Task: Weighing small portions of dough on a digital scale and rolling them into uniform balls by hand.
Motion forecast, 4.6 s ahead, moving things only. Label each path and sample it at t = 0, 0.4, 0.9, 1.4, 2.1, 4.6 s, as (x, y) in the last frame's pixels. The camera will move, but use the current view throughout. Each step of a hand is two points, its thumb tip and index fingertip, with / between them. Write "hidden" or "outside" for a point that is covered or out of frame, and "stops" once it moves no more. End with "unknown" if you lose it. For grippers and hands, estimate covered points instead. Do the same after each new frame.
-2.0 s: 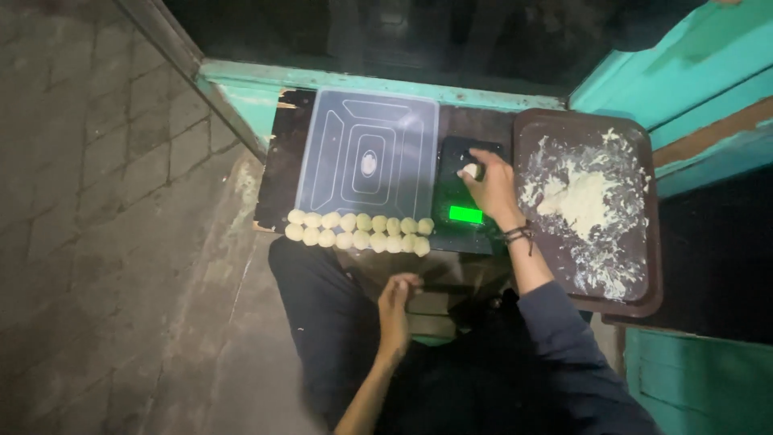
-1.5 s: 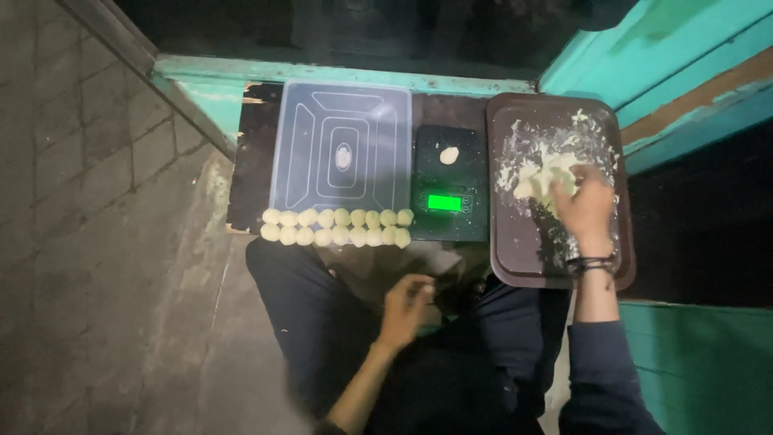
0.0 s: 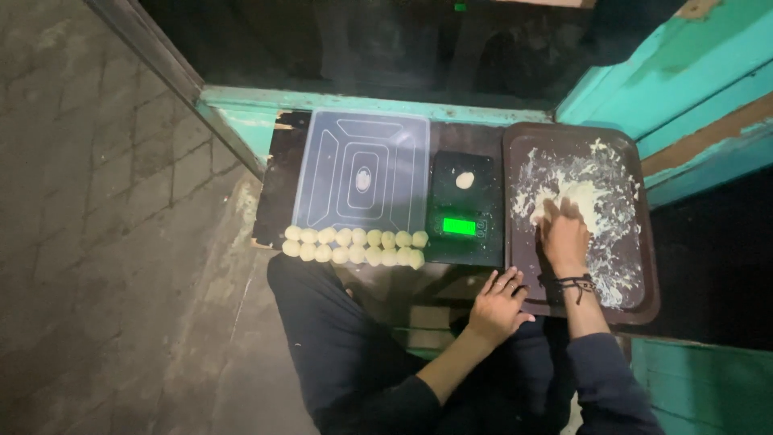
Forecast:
right hand: (539, 220)/(546, 203) (540, 229)/(545, 208) (538, 227)/(538, 222) (547, 229)/(551, 209) (546, 233)/(549, 216) (557, 231)/(561, 226)

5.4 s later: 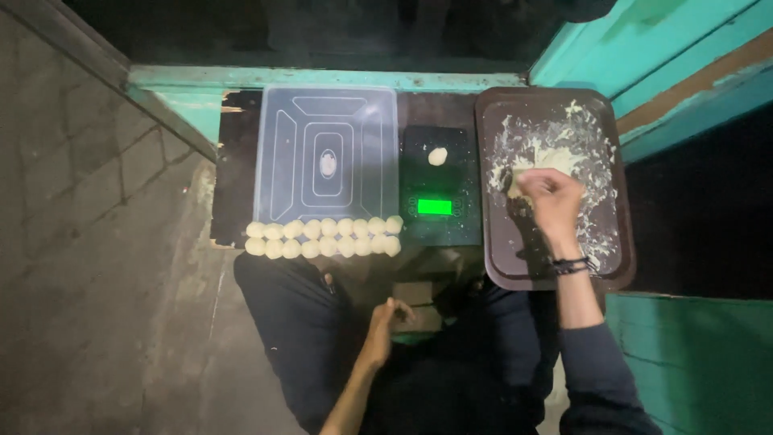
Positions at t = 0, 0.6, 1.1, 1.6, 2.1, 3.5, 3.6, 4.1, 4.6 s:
small dough ball: (437, 156) (437, 156) (437, 156) (429, 167) (398, 229) hidden hidden (439, 164) (442, 159)
left hand: (388, 301)/(410, 321) (385, 295)/(407, 306) (390, 298)/(405, 308) (399, 289)/(412, 295) (401, 234)/(394, 221) (291, 287)/(332, 236) (274, 294)/(313, 244) (334, 304)/(363, 297) (335, 302)/(367, 294)
right hand: (521, 181)/(523, 176) (443, 160)/(444, 150) (444, 152)/(440, 142) (430, 173)/(426, 159) (401, 240)/(399, 223) (367, 336)/(343, 308) (384, 295)/(370, 276) (447, 151)/(441, 139) (515, 131)/(507, 125)

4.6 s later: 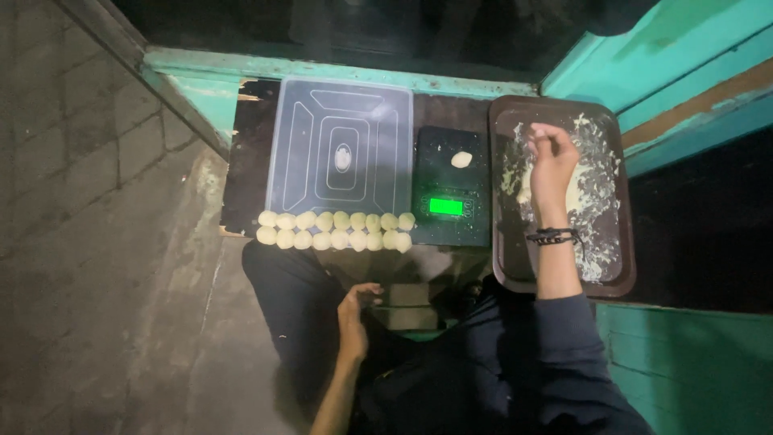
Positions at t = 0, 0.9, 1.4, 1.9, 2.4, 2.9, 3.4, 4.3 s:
small dough ball: (461, 160) (415, 162) (251, 207) (275, 199) stops
small lump of dough: hidden hidden hidden hidden hidden (546, 237) (529, 198) (455, 158)
left hand: (350, 295)/(380, 289) (346, 296)/(374, 290) (327, 295)/(358, 287) (429, 304)/(427, 289) (510, 278)/(512, 251) (527, 283)/(528, 267) (498, 277)/(496, 264) (414, 294)/(418, 290)
right hand: (536, 136)/(528, 129) (421, 175)/(419, 156) (258, 209)/(254, 200) (496, 195)/(502, 176) (519, 191)/(523, 180) (540, 241)/(540, 231) (550, 210)/(554, 182) (487, 159)/(487, 140)

